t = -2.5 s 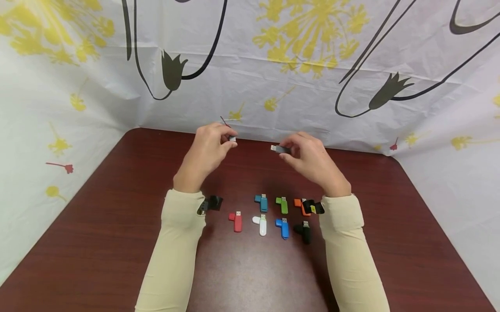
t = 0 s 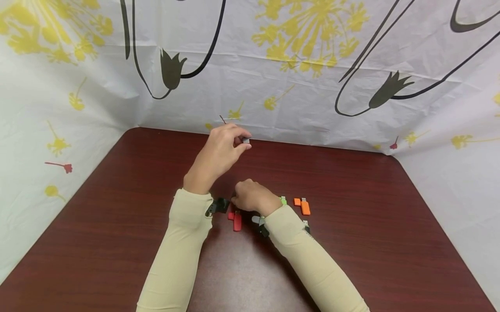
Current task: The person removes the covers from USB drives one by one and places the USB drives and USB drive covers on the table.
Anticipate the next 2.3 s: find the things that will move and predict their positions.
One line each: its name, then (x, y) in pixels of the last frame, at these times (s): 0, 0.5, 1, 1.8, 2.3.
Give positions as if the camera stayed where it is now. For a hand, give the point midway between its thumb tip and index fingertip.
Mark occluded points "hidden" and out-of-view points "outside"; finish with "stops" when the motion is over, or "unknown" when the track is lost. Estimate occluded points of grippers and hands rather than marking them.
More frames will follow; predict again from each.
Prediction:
gray USB drive cover: (246, 140) (247, 142) (247, 147) (235, 183) hidden
left hand: (257, 144) (258, 146) (256, 152) (240, 189) (239, 196)
right hand: (242, 202) (254, 179) (284, 157) (294, 156) (294, 158)

